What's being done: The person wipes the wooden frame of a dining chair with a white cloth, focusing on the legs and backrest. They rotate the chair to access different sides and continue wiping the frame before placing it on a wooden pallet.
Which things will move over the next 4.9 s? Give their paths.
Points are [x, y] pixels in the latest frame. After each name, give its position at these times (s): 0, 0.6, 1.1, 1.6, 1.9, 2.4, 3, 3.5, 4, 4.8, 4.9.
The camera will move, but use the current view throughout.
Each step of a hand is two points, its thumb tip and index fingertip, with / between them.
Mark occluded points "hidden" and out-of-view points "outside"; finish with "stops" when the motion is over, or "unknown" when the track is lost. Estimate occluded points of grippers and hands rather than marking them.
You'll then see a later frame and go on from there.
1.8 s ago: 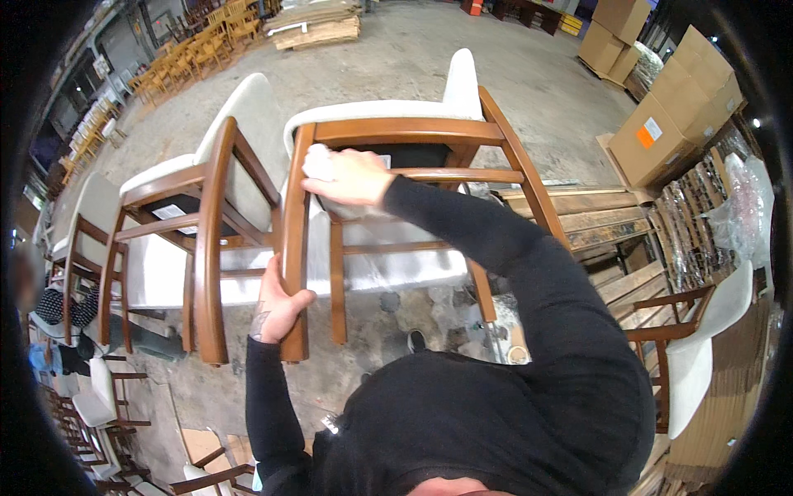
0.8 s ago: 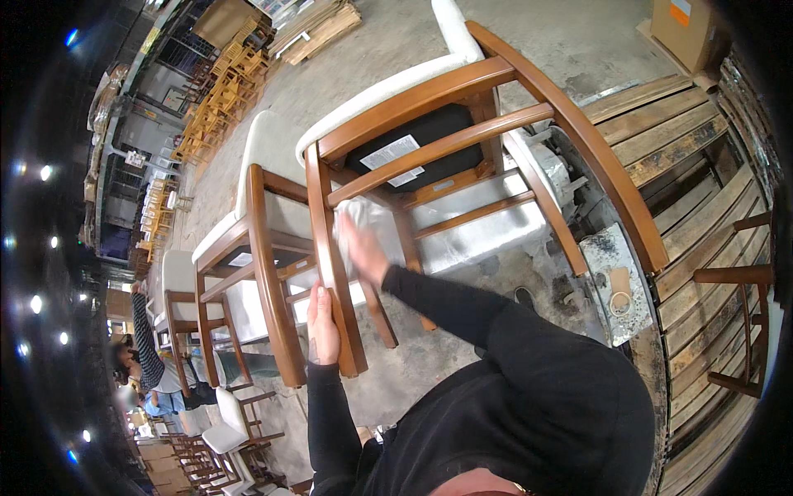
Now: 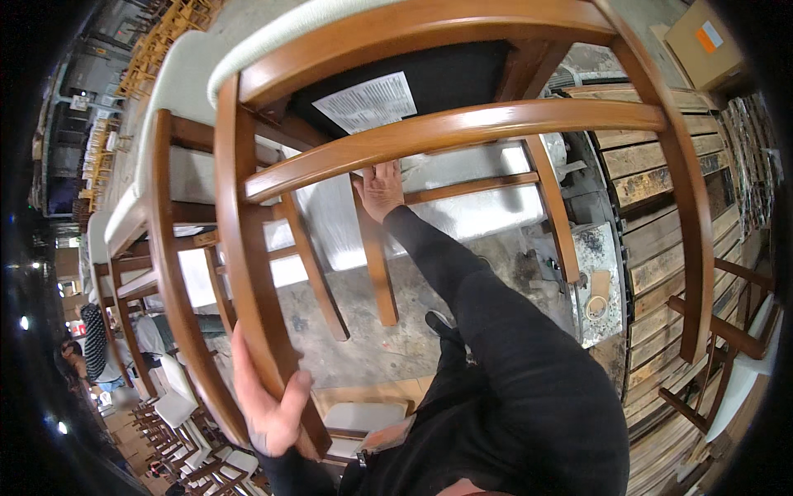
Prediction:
white cloth: hidden hidden hidden [373, 162] [367, 161] [370, 165] [408, 155] [466, 154] [474, 129] [473, 110] [482, 75]
wooden dining chair with white upholstery: [428, 130] [421, 146] [427, 142] [407, 137] [398, 135] [380, 140] [386, 149] [377, 146] [425, 123] [434, 116] [443, 111]
left hand: [301, 376]/[244, 318] [306, 386]/[232, 334] [310, 383]/[235, 332] [313, 383]/[235, 333] [314, 381]/[239, 331] [318, 383]/[258, 326] [321, 388]/[255, 323] [314, 377]/[253, 305] [314, 382]/[243, 319] [305, 363]/[250, 290] [304, 357]/[252, 288]
right hand: [357, 181]/[367, 156] [382, 159]/[392, 150] [426, 144]/[427, 135] [373, 168]/[375, 152] [377, 171]/[371, 156] [384, 175]/[376, 166] [416, 166]/[415, 160] [472, 163]/[473, 156] [480, 120]/[492, 130] [493, 88]/[490, 83] [500, 72]/[501, 70]

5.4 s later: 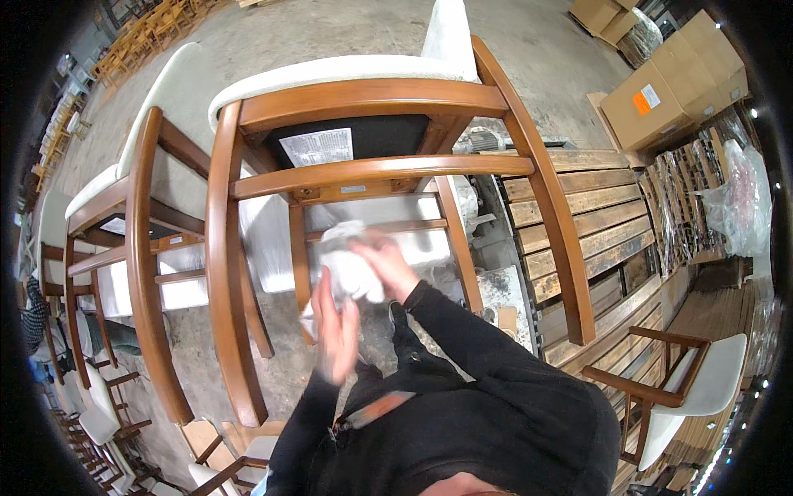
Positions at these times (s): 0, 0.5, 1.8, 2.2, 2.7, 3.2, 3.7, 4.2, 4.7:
white cloth: [346, 264] [431, 136] [436, 144] [402, 154] [414, 216] [424, 277] [354, 283] [288, 148] [295, 146]
wooden dining chair with white upholstery: [372, 167] [368, 164] [375, 158] [372, 154] [371, 157] [381, 167] [381, 167] [374, 193] [368, 187]
left hand: [350, 307]/[330, 276] [424, 134]/[391, 125] [449, 161]/[430, 128] [422, 171]/[401, 149] [411, 214]/[391, 197] [403, 271]/[409, 262] [288, 322]/[317, 310] [182, 372]/[217, 340] [244, 375]/[220, 337]
right hand: [355, 240]/[356, 234] [583, 219]/[559, 207] [552, 248]/[560, 171] [549, 247]/[558, 169] [550, 245]/[557, 169] [541, 279]/[529, 222] [346, 284]/[354, 259] [259, 129]/[291, 116] [262, 151]/[268, 153]

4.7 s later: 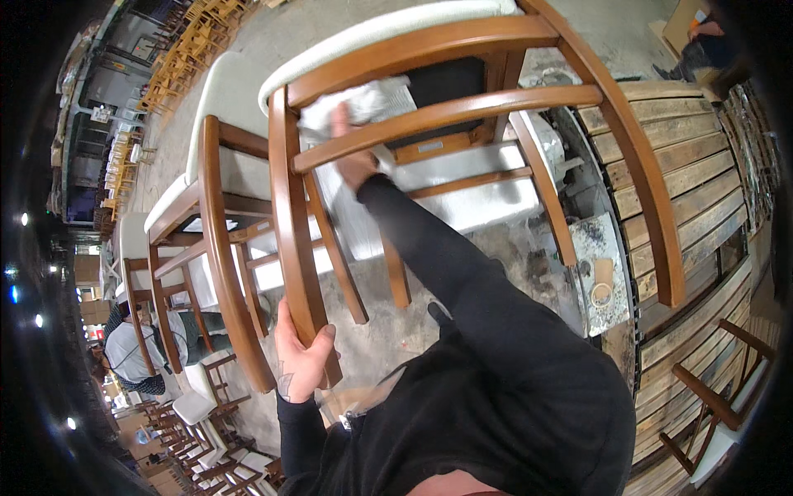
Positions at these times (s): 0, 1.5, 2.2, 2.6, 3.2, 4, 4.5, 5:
white cloth: [359, 109] [384, 262] [380, 251] [386, 241] [397, 264] [390, 195] [509, 106] [517, 167]
wooden dining chair with white upholstery: [421, 122] [329, 149] [334, 171] [349, 187] [399, 191] [446, 110] [464, 116] [456, 126]
left hand: [327, 329]/[305, 295] [339, 351]/[302, 306] [335, 348]/[298, 305] [336, 344]/[299, 303] [327, 330]/[288, 290] [332, 336]/[304, 294] [323, 338]/[302, 313] [317, 338]/[303, 316]
right hand: [326, 120]/[334, 122] [385, 228]/[391, 234] [390, 275]/[388, 259] [379, 266]/[392, 236] [387, 251]/[387, 253] [394, 207]/[396, 193] [506, 112]/[508, 92] [514, 163]/[517, 141]

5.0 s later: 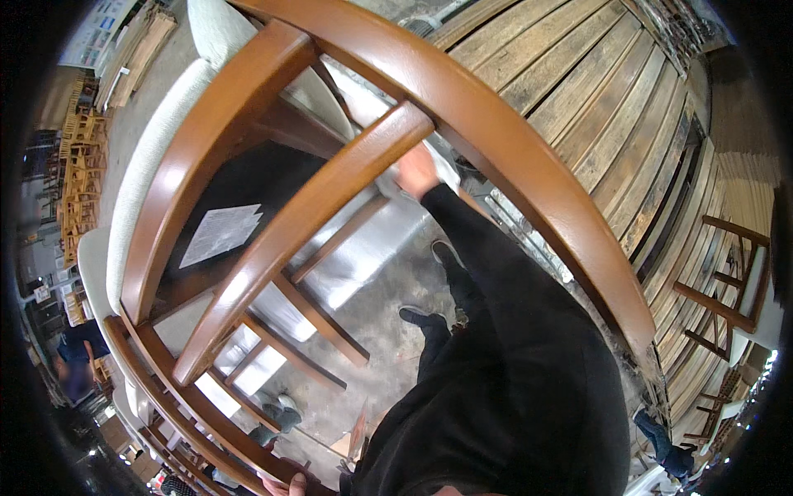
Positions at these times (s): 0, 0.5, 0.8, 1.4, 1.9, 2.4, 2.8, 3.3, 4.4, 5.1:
white cloth: [403, 174] [454, 206] [501, 337] [415, 4] [138, 332] [253, 494] [213, 413] [133, 319] [282, 242] [346, 327]
wooden dining chair with white upholstery: [291, 211] [271, 220] [218, 329] [192, 432] [212, 454] [206, 446] [206, 446] [215, 285] [233, 244] [258, 271]
left hand: [299, 474]/[279, 459] [302, 469]/[269, 439] [296, 460]/[272, 436] [281, 447]/[275, 425] [286, 457]/[273, 424] outside/[253, 447] [201, 417]/[190, 401] [145, 335]/[135, 305] [273, 243]/[257, 244] [366, 338]/[360, 334]
right hand: [398, 170]/[389, 144] [474, 223]/[458, 196] [485, 316]/[487, 300] [343, 40]/[386, 5] [153, 339]/[135, 313] outside/[233, 479] [173, 459]/[143, 397] [175, 291]/[200, 253] [166, 285]/[201, 250] [170, 295]/[197, 260]

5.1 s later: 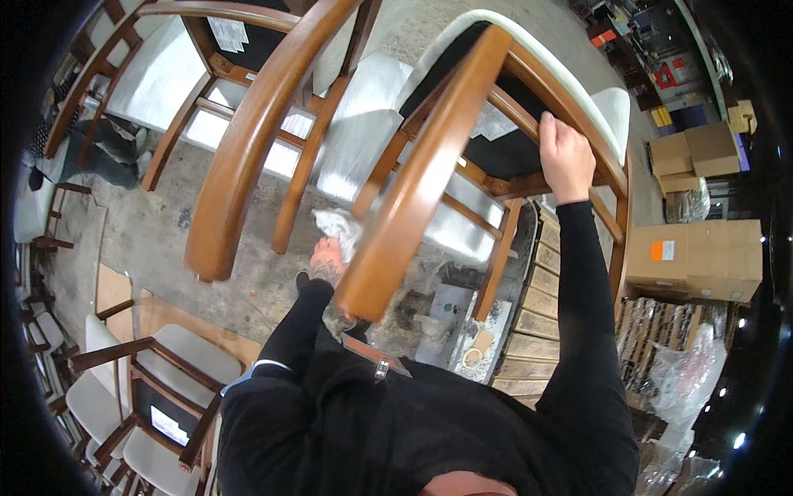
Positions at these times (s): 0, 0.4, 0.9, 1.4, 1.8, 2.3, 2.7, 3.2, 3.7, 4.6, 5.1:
white cloth: [338, 228] [341, 223] [330, 267] [414, 306] [424, 353] [486, 267] [477, 294] [450, 326] [484, 251] [475, 183] [433, 191]
wooden dining chair with white upholstery: [489, 155] [499, 152] [499, 164] [518, 175] [538, 196] [509, 167] [513, 169] [523, 168] [522, 167] [518, 159] [531, 169]
left hand: [338, 253]/[334, 245] [335, 211]/[324, 205] [317, 235]/[340, 249] [417, 290]/[420, 288] [426, 334]/[430, 338] [352, 217]/[335, 170] [354, 225]/[332, 176] [370, 238]/[355, 200] [395, 254]/[368, 219] [401, 290]/[366, 215] [385, 279]/[370, 216]
right hand: [546, 115]/[546, 133] [537, 112]/[540, 126] [545, 107]/[547, 130] [542, 126]/[543, 131] [426, 351]/[430, 320] [474, 261]/[490, 251] [489, 286]/[487, 281] [466, 314]/[455, 310] [487, 242]/[506, 237] [460, 174]/[480, 169] [463, 176]/[459, 181]

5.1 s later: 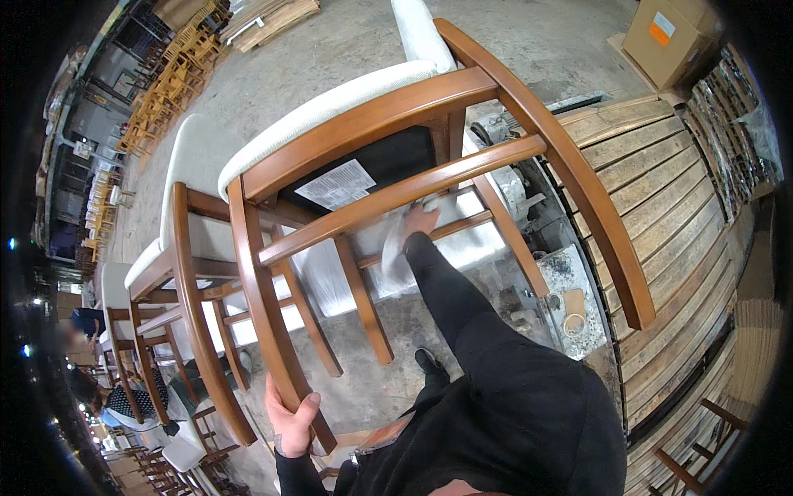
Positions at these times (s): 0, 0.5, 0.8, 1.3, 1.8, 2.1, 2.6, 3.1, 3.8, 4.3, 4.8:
white cloth: [403, 236] [333, 300] [490, 133] [482, 115] [471, 120] [466, 110] [463, 112] [394, 227] [301, 238] [245, 312] [255, 346]
wooden dining chair with white upholstery: [390, 186] [385, 188] [388, 187] [383, 178] [386, 183] [389, 176] [388, 178] [373, 179] [360, 188] [371, 182] [383, 176]
left hand: [314, 398]/[289, 366] [308, 398]/[289, 369] [306, 395]/[284, 363] [300, 387]/[282, 359] [303, 388]/[285, 360] [303, 387]/[286, 360] [304, 387]/[285, 360] [315, 378]/[291, 348] [322, 367]/[301, 345] [300, 347]/[304, 334] [310, 349]/[310, 331]
right hand: [410, 202]/[415, 205] [332, 273]/[329, 267] [460, 158]/[462, 151] [448, 132]/[453, 127] [459, 106]/[467, 98] [445, 105]/[453, 97] [447, 117]/[463, 109] [391, 209]/[394, 209] [309, 238]/[316, 227] [280, 282]/[281, 280] [572, 246]/[584, 232]

